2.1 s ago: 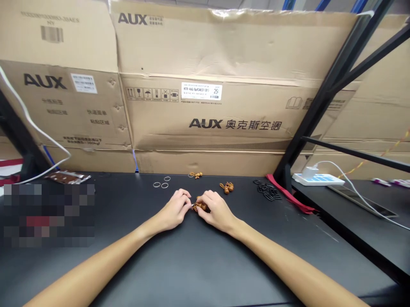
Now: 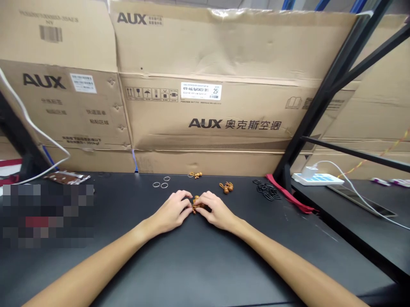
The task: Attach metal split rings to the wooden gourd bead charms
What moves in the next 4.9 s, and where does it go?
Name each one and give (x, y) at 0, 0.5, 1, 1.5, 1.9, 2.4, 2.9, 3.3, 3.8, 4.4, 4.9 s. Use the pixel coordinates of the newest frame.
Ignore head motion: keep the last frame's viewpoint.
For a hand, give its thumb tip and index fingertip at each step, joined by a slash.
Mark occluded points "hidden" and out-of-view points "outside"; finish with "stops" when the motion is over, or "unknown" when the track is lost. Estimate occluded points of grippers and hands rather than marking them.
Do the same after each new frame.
wooden gourd charm with ring: (197, 203) (196, 203) (195, 201) (184, 175) stops
wooden gourd charm: (224, 188) (224, 188) (224, 188) (224, 188) (224, 188) (224, 188) (224, 188) (223, 190) (221, 193) (210, 198) (201, 202)
metal split ring: (165, 185) (165, 185) (165, 185) (165, 185) (165, 185) (165, 185) (165, 185) (175, 190) (189, 197) (190, 200) (188, 204)
left hand: (191, 208)/(191, 212) (191, 209)/(192, 212) (190, 208)/(189, 210) (188, 207)/(189, 196) (188, 207)/(188, 197) (185, 204)/(188, 196) (185, 204)/(188, 196) (182, 199)/(174, 189) (188, 209)/(194, 208) (187, 205)/(190, 202) (187, 204)/(187, 208)
right hand: (197, 208)/(195, 208) (197, 208)/(196, 207) (199, 204)/(199, 200) (196, 210)/(196, 197) (198, 207)/(196, 197) (193, 220)/(193, 196) (195, 211)/(194, 197) (210, 194)/(213, 187) (204, 204)/(195, 198) (206, 203)/(195, 200) (202, 206)/(196, 200)

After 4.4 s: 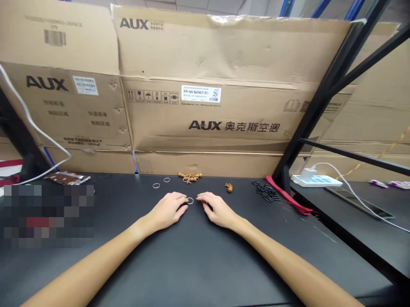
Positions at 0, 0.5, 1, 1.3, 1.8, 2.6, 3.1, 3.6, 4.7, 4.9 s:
wooden gourd charm: (209, 199) (201, 203) (198, 205) (199, 207) stops
left hand: (187, 206)/(190, 203) (187, 205)/(186, 209) (189, 207)/(186, 210) (189, 207)/(185, 209) (192, 205)/(191, 210) (194, 206)/(194, 211) (193, 208)/(193, 213) stops
right hand: (206, 204)/(195, 201) (201, 207)/(196, 201) (201, 206)/(197, 208) (200, 208)/(199, 210) (199, 208)/(199, 210) (198, 208)/(200, 211) (201, 207)/(201, 208) (199, 208)/(199, 210) (200, 207)/(200, 209) (197, 210)/(198, 212)

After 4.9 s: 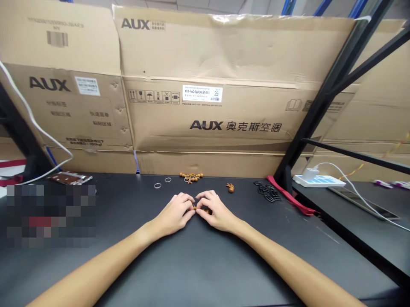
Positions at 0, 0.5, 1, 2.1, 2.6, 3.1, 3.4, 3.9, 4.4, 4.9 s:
wooden gourd charm: (202, 209) (202, 209) (199, 207) (192, 181) stops
wooden gourd charm: (231, 188) (231, 188) (231, 188) (231, 188) (231, 188) (231, 188) (231, 188) (215, 193) (197, 199) (202, 203)
metal split ring: (195, 207) (195, 207) (195, 208) (185, 182) stops
metal split ring: (158, 185) (158, 185) (158, 185) (158, 185) (158, 185) (158, 185) hidden hidden hidden (188, 202)
left hand: (194, 211)/(193, 214) (195, 212)/(195, 216) (195, 212)/(194, 215) (193, 234)/(195, 201) (189, 209)/(193, 200) (182, 200)/(180, 190) (182, 201)/(179, 191) (183, 202)/(182, 195) (185, 202)/(189, 202) (188, 203)/(185, 206)
right hand: (199, 210)/(200, 212) (199, 209)/(200, 212) (202, 206)/(202, 208) (199, 210)/(197, 198) (199, 211)/(198, 198) (199, 211)/(198, 198) (204, 203)/(204, 194) (214, 196)/(212, 191) (204, 207)/(195, 204) (203, 205)/(199, 203)

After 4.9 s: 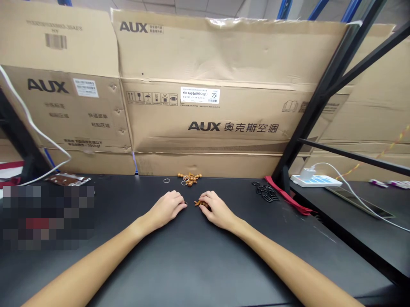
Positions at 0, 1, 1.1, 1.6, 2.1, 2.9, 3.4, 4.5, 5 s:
metal split ring: (186, 203) hidden hidden (192, 208) stops
left hand: (186, 204)/(184, 207) (193, 207)/(191, 213) (193, 208)/(189, 213) (192, 209)/(191, 214) (191, 208)/(191, 213) (194, 215)/(192, 215) (190, 208)/(194, 210) (188, 208)/(184, 212) (189, 208)/(188, 212)

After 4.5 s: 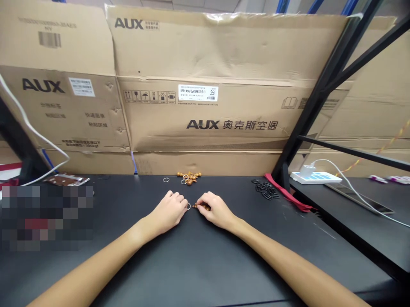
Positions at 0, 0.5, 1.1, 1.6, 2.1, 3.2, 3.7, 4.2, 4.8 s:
left hand: (187, 207)/(183, 211) (189, 207)/(188, 211) (191, 206)/(192, 212) (193, 207)/(192, 214) (193, 207)/(190, 215) (193, 207)/(189, 215) (195, 208)/(193, 216) (195, 211)/(192, 216) (194, 211)/(193, 216)

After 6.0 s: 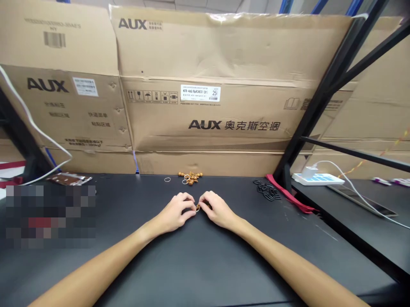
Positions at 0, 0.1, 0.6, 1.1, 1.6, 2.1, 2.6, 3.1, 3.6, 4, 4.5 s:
wooden gourd charm: (191, 181) (191, 181) (191, 181) (191, 181) (191, 181) (191, 181) (191, 181) (193, 177) (199, 180) stops
wooden gourd charm: (198, 206) (196, 204) (192, 197) (193, 189) (193, 189) (193, 189) hidden hidden hidden (192, 185) (196, 190)
metal split ring: (195, 206) (192, 204) (185, 191) (185, 186) (185, 186) (185, 186) hidden hidden hidden (193, 187) (191, 192)
wooden gourd charm with ring: (198, 175) (198, 175) (198, 175) (198, 175) (197, 177) (205, 188) (202, 191) (201, 185) (203, 184) (204, 183) (206, 184)
left hand: (195, 211)/(196, 214) (192, 207)/(191, 211) (193, 210)/(193, 204) (192, 209)/(191, 199) (190, 208)/(190, 199) (191, 208)/(190, 199) (195, 197)/(197, 187) (197, 194)/(193, 181) (197, 196)/(195, 182) (196, 199)/(197, 190) (190, 200)/(193, 196)
right hand: (201, 203)/(201, 205) (200, 203)/(201, 202) (202, 203)/(205, 204) (204, 193)/(202, 189) (202, 178)/(202, 179) (210, 191)/(209, 192) (201, 198)/(198, 185) (206, 189)/(202, 180) (205, 190)/(203, 184) (207, 190)/(205, 184) (208, 191)/(206, 185)

